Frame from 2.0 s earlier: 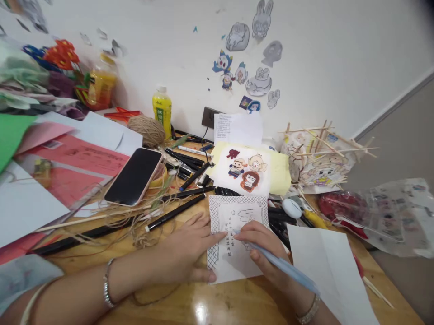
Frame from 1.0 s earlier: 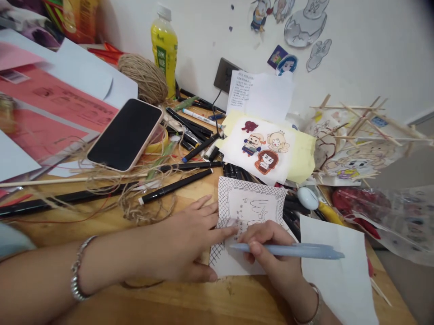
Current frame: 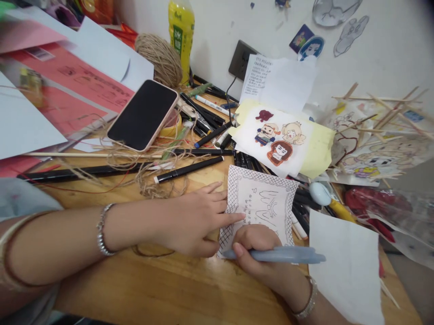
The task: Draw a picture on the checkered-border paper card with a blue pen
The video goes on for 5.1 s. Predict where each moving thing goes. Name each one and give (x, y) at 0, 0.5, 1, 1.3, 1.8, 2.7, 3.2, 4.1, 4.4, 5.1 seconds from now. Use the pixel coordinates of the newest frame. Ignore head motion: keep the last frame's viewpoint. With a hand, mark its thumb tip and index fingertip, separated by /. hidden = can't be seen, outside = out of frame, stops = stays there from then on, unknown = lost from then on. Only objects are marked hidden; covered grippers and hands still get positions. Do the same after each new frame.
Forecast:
light blue pen: (273, 255) (275, 251) (276, 249) (275, 248) (277, 249) (281, 246) (281, 243) (281, 242) (282, 244) (309, 241)
left hand: (222, 246)/(249, 221) (226, 248)/(250, 221) (226, 249)/(247, 221) (226, 248)/(248, 222) (224, 249)/(246, 221) (222, 248)/(245, 220) (223, 248)/(245, 220) (224, 247)/(248, 221) (223, 248)/(246, 220) (223, 247)/(245, 212)
right hand: (231, 242)/(250, 265) (233, 241)/(251, 265) (234, 238)/(250, 262) (235, 237)/(250, 263) (237, 238)/(254, 263) (240, 236)/(252, 259) (242, 236)/(254, 258) (243, 233)/(255, 254) (243, 235)/(260, 254) (277, 224)/(265, 223)

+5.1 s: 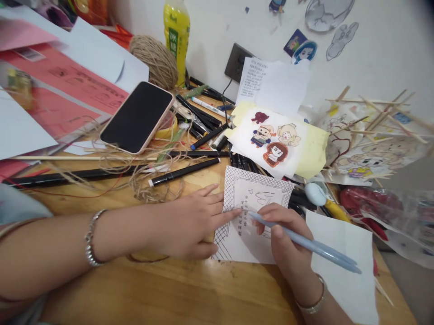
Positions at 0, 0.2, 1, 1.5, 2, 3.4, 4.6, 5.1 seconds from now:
light blue pen: (304, 242) (299, 241) (277, 244) (278, 241) (278, 244) (351, 255) (358, 262) (318, 257)
checkered-border paper card: (255, 215) (255, 215) (255, 215) (255, 215) (255, 215) (260, 200) (256, 200) (252, 196)
right hand: (272, 226)/(261, 225) (256, 228)/(255, 243) (236, 232)/(247, 253) (240, 232)/(255, 254) (240, 235)/(257, 253) (320, 221)/(299, 219) (319, 225)/(301, 222) (268, 227)/(268, 230)

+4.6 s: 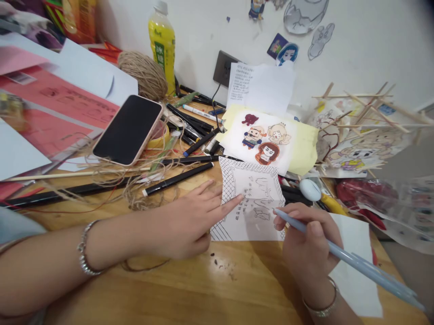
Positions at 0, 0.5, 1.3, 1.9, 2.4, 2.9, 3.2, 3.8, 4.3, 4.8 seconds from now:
light blue pen: (346, 255) (309, 254) (276, 245) (277, 247) (279, 254) (278, 262) (275, 262) (278, 255) (280, 250) (279, 261)
left hand: (205, 232)/(244, 197) (211, 236)/(240, 194) (220, 241)/(236, 207) (221, 242)/(236, 210) (223, 243)/(236, 210) (222, 245)/(236, 211) (222, 250)/(236, 211) (222, 246)/(235, 210) stops
right hand: (308, 222)/(292, 220) (262, 227)/(262, 230) (236, 222)/(243, 243) (234, 224)/(239, 243) (234, 228)/(236, 247) (228, 233)/(235, 252) (229, 234)/(234, 257) unknown

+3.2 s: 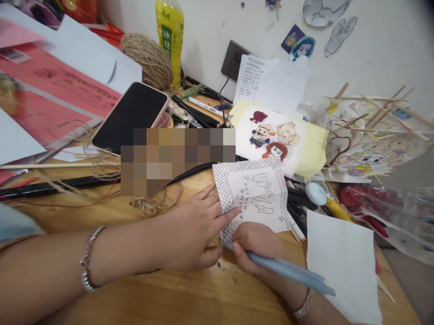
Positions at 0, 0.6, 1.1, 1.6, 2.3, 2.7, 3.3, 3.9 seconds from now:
light blue pen: (282, 268) (285, 261) (287, 255) (287, 268) (292, 263) (289, 271) (294, 261) hidden

